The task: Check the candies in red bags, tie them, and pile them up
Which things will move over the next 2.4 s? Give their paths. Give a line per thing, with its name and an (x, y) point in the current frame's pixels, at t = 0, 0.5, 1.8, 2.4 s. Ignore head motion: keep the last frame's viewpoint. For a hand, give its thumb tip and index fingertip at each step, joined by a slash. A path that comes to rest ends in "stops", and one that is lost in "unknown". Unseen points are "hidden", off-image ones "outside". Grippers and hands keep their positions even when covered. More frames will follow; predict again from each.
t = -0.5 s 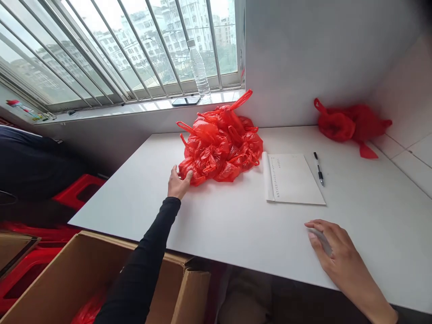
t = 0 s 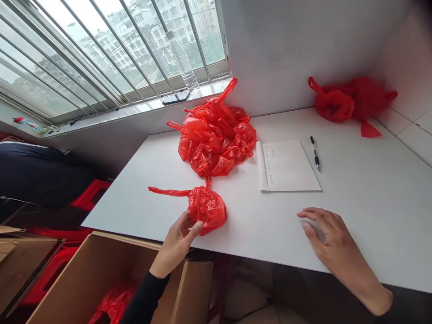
red plastic candy bag: (207, 209) (245, 219) (266, 235) (267, 241)
left hand: (198, 217)/(197, 210) (234, 229)/(234, 218) (256, 233)/(261, 214) (261, 244)/(272, 229)
right hand: (306, 225)/(298, 217) (250, 224)/(243, 215) (266, 216)/(264, 213) (253, 207)/(253, 196)

